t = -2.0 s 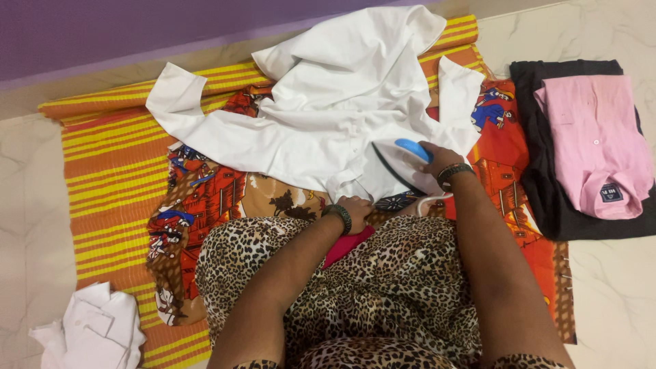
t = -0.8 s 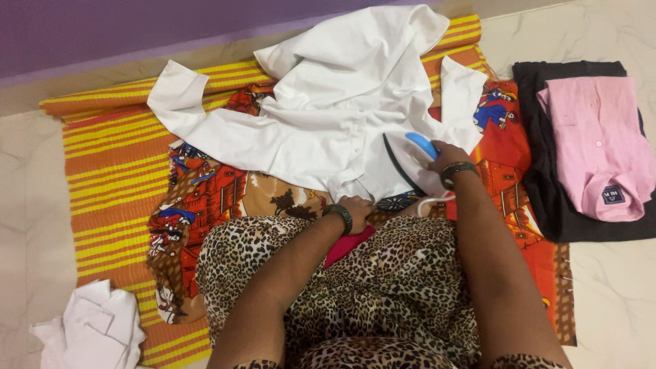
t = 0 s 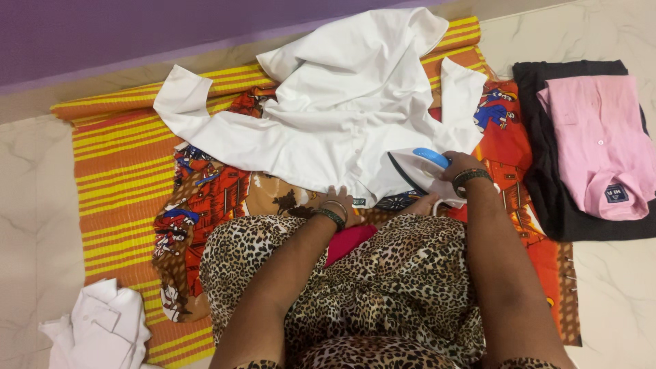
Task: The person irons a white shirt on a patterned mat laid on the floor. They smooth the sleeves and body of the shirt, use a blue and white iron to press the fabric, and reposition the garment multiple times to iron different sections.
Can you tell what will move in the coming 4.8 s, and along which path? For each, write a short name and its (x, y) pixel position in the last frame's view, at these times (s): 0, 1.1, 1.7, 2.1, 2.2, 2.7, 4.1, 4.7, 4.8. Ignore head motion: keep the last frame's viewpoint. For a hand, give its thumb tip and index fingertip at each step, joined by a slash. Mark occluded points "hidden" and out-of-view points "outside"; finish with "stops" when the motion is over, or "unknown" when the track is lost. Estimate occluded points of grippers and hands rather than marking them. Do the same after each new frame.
blue and white iron: (422, 170) (321, 170) (328, 150) (305, 168) (304, 171) (303, 195) (320, 155) (311, 166) (309, 169)
left hand: (361, 221)/(349, 196) (277, 167)/(263, 162) (267, 162)/(247, 151) (259, 165)/(245, 149) stops
right hand: (439, 178)/(443, 157) (338, 183)/(333, 151) (336, 168)/(341, 136) (321, 183)/(318, 152) (320, 186)/(316, 155) (330, 206)/(313, 179) (329, 174)/(336, 143) (326, 182)/(326, 152) (327, 185)/(324, 156)

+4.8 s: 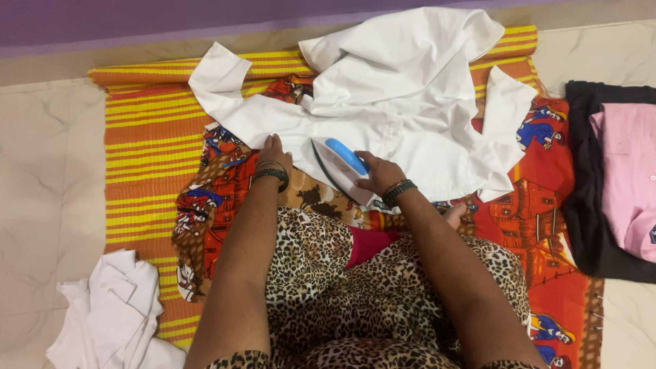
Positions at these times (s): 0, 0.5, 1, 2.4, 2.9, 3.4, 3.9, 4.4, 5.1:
blue and white iron: (340, 166) (334, 189) (349, 172) (373, 152) (349, 157) (342, 151) (318, 172) (342, 157) (365, 164)
right hand: (356, 185)/(357, 154) (355, 206)/(346, 174) (366, 190)/(360, 158) (364, 171)/(391, 140) (353, 177)/(363, 142) (348, 180)/(358, 143) (329, 200)/(333, 164) (342, 182)/(356, 149) (355, 186)/(381, 164)

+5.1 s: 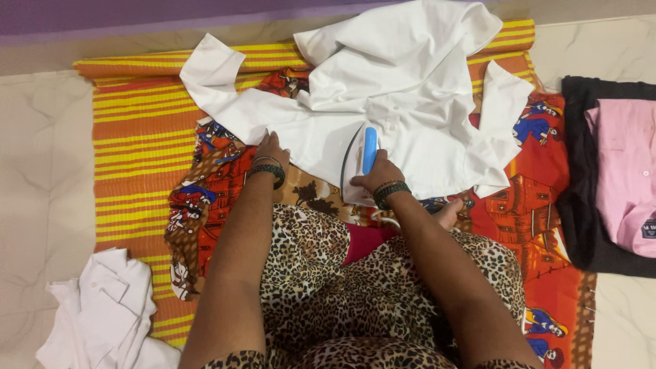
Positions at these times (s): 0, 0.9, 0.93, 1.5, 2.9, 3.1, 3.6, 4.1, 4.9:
blue and white iron: (363, 159) (420, 158) (420, 157) (416, 161) (424, 160) (423, 167) (441, 155) (428, 165) (428, 155)
left hand: (286, 149)/(270, 131) (287, 150)/(271, 130) (287, 150)/(271, 130) (286, 151)/(268, 131) (285, 151)/(267, 132) (285, 151)/(267, 132) (283, 151)/(266, 132) (285, 153)/(270, 132) (376, 212)/(375, 190)
right hand: (353, 181)/(379, 159) (428, 182)/(441, 155) (426, 182)/(440, 154) (433, 181)/(440, 151) (442, 176)/(448, 148) (447, 184)/(447, 157) (455, 169)/(466, 152) (450, 177)/(455, 156) (444, 170)/(452, 153)

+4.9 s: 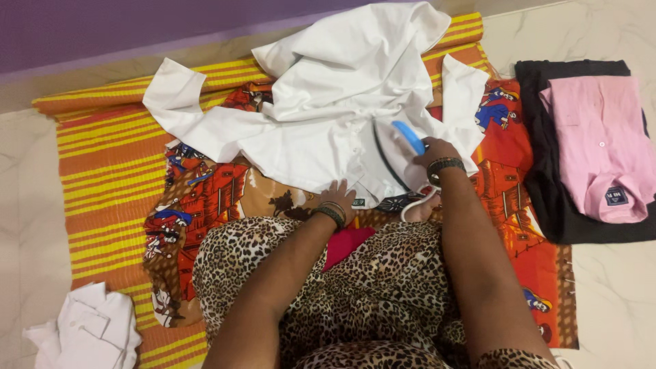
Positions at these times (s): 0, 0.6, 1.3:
blue and white iron: (400, 151) (369, 157) (361, 160)
right hand: (416, 164)/(422, 147) (394, 167)/(393, 145) (382, 167)/(380, 148)

